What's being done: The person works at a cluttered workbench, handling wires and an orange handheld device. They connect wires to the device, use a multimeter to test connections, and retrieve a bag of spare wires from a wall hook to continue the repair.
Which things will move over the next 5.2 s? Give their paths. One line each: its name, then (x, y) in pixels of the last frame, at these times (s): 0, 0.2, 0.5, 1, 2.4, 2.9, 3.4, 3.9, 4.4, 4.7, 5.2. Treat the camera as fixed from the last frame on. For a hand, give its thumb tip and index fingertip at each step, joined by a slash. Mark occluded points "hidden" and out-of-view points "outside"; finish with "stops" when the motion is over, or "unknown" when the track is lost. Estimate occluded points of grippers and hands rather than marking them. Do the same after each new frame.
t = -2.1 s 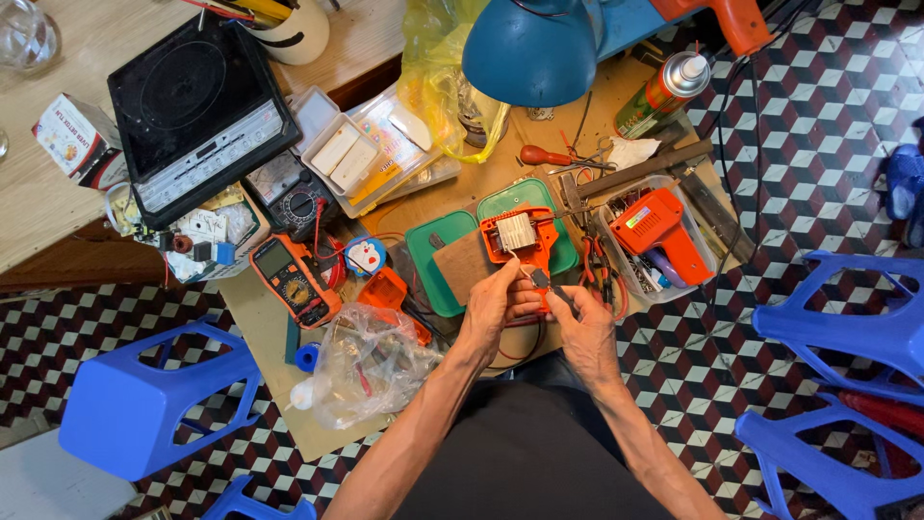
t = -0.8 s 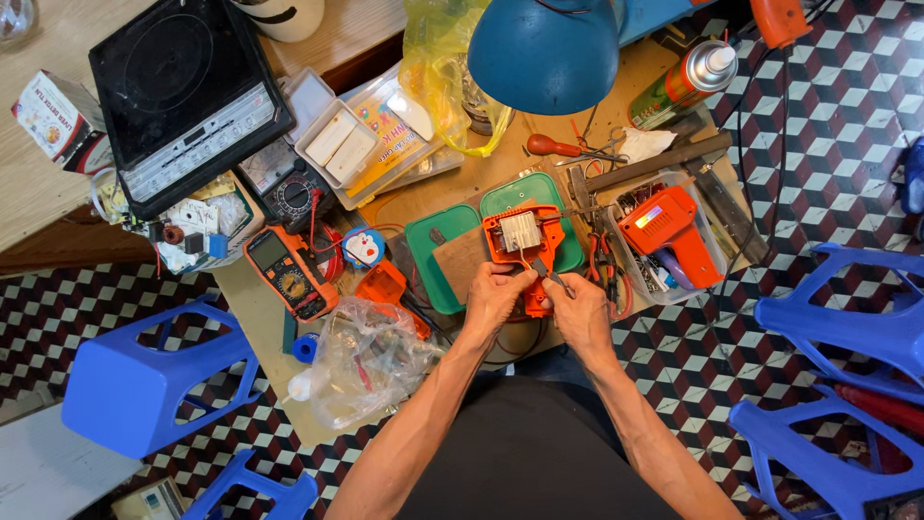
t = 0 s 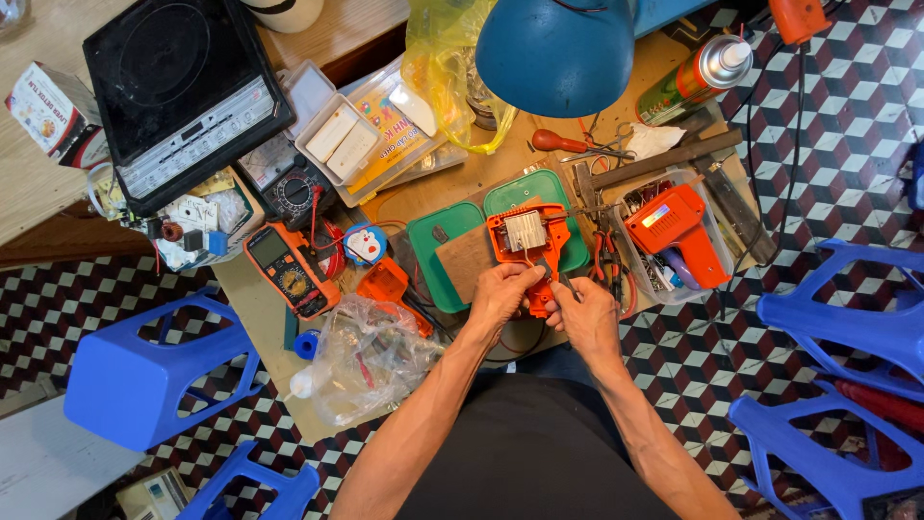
opened orange soldering gun with exposed transformer: (528, 243) (528, 243) (526, 243) (528, 245) (528, 249) (523, 246) (522, 246) (511, 222) (529, 208) (538, 202) (537, 196)
left hand: (541, 270)/(536, 276) (539, 269)/(535, 278) (540, 270)/(536, 276) (540, 271)/(536, 280) (542, 270)/(539, 288) (537, 269)/(534, 282) (536, 268)/(534, 282) (533, 235)/(537, 246) (551, 225)/(560, 232) (558, 217)/(566, 225) (556, 211)/(566, 218)
right hand: (554, 282)/(553, 293) (556, 281)/(554, 292) (555, 281)/(553, 293) (556, 282)/(557, 295) (551, 286)/(551, 302) (556, 285)/(562, 297) (562, 262)/(560, 249) (573, 250)/(574, 242) (572, 217)/(570, 208) (583, 206)/(580, 195) (581, 196)/(577, 194)

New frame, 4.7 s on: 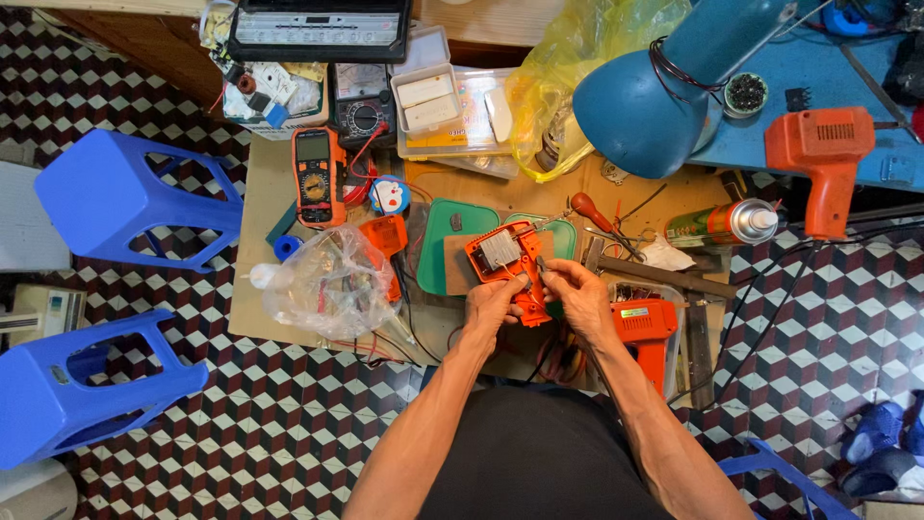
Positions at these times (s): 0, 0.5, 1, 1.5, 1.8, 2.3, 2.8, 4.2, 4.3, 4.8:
left hand: (522, 277)/(525, 287) (524, 271)/(527, 281) (522, 264)/(526, 272) (528, 265)/(530, 275) stops
right hand: (548, 275)/(546, 265) (549, 266)/(544, 264) (555, 261)/(548, 258) (545, 260)/(546, 264) (547, 259)/(544, 262) (543, 258)/(547, 268) (544, 257)/(550, 259) (552, 267)/(559, 251) (556, 268)/(562, 247) (564, 261)/(564, 253)

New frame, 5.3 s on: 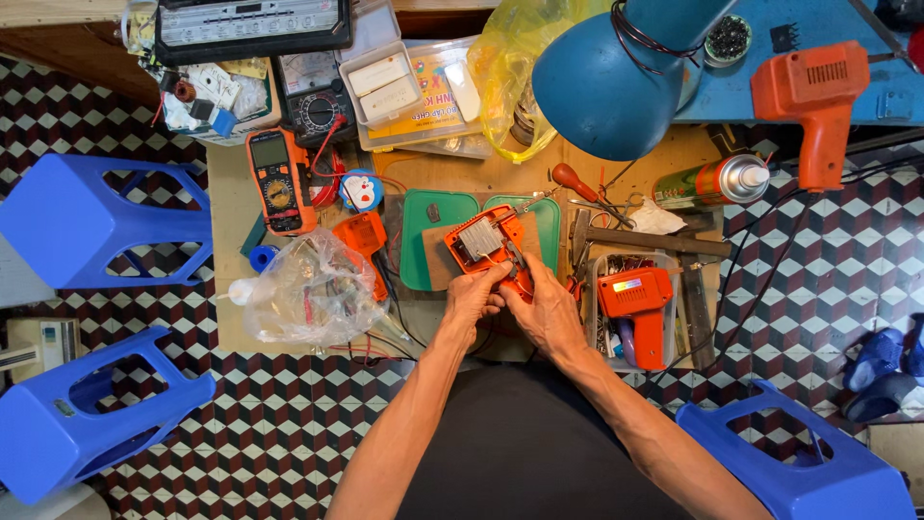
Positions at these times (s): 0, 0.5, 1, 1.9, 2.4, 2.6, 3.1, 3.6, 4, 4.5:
right hand: (505, 289)/(528, 251) (511, 284)/(527, 257) (509, 282)/(529, 256) (540, 262)/(533, 262) (525, 265)/(526, 270) (527, 266)/(527, 274) (534, 269)/(529, 266) (524, 266)/(524, 274) stops

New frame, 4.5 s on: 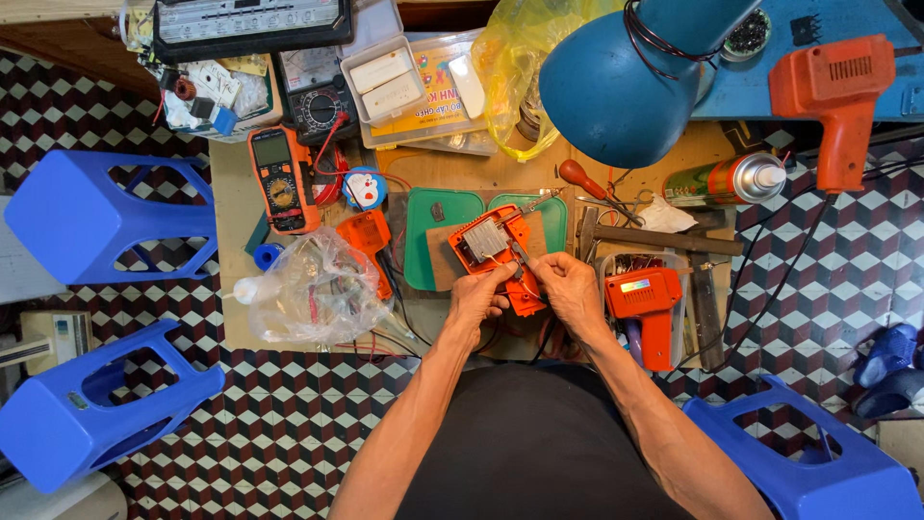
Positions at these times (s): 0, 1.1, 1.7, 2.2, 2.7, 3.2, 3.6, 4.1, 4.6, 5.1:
right hand: (533, 261)/(534, 270) (535, 260)/(534, 269) (533, 260)/(530, 268) (533, 258)/(531, 266) (534, 258)/(533, 267) (537, 261)/(539, 257) (523, 276)/(529, 256) stops

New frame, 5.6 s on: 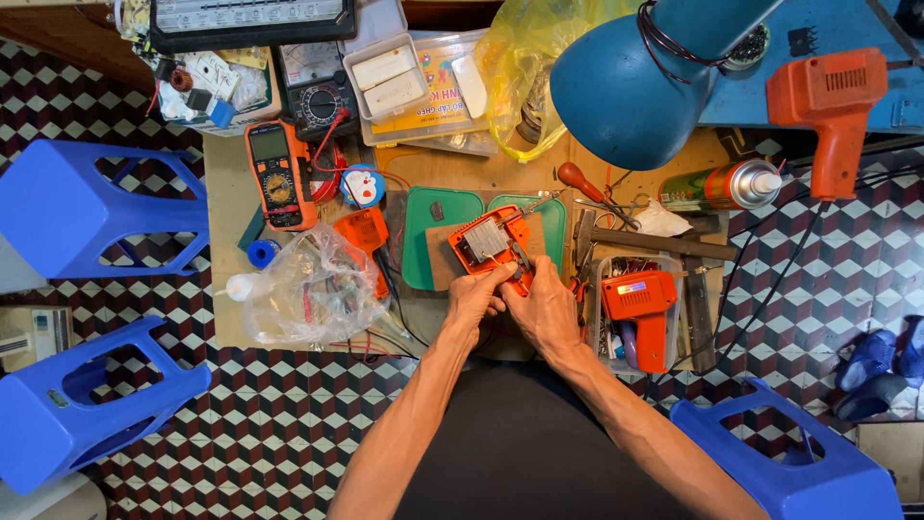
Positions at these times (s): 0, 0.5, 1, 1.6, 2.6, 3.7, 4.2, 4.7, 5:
opened orange soldering gun with exposed transformer: (492, 247) (494, 247) (494, 246) (498, 250) (506, 254) stops
left hand: (509, 266)/(511, 278) (510, 266)/(513, 279) (512, 265)/(514, 275) (513, 269)/(517, 281) (521, 274)/(523, 282) (508, 269)/(507, 291) (480, 293)/(485, 282) (427, 310)/(440, 318) (441, 305)/(443, 295)
right hand: (504, 281)/(531, 265) (511, 280)/(533, 265) (511, 280)/(534, 264) (513, 283)/(534, 270) (538, 271)/(541, 267) (579, 281)/(580, 275) (594, 300)/(595, 293) (618, 370)/(596, 390) (567, 407)/(560, 403)

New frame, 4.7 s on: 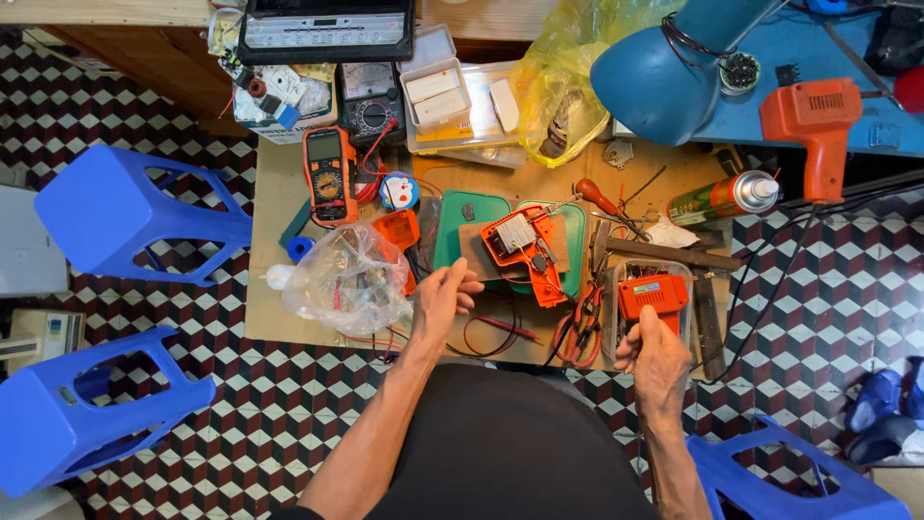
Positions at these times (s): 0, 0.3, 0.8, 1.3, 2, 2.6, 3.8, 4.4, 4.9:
opened orange soldering gun with exposed transformer: (523, 243) (523, 243) (523, 234) (505, 236) (497, 234) (497, 234) (497, 227) (514, 207) (514, 207)
left hand: (461, 264)/(471, 276) (475, 258)/(475, 252) (477, 252)/(477, 249) (478, 245)/(478, 231) (490, 229)/(488, 223) (482, 246)/(475, 243) (480, 248)/(476, 237) (481, 230)/(472, 240) (500, 306)/(493, 306)
right hand: (647, 312)/(625, 335) (599, 349)/(591, 348) (555, 297)/(551, 295) (529, 243)/(529, 236) (526, 246)/(532, 245) (528, 245)/(532, 244) (543, 262)/(544, 259) (552, 270)/(542, 297) (538, 332)/(549, 320)

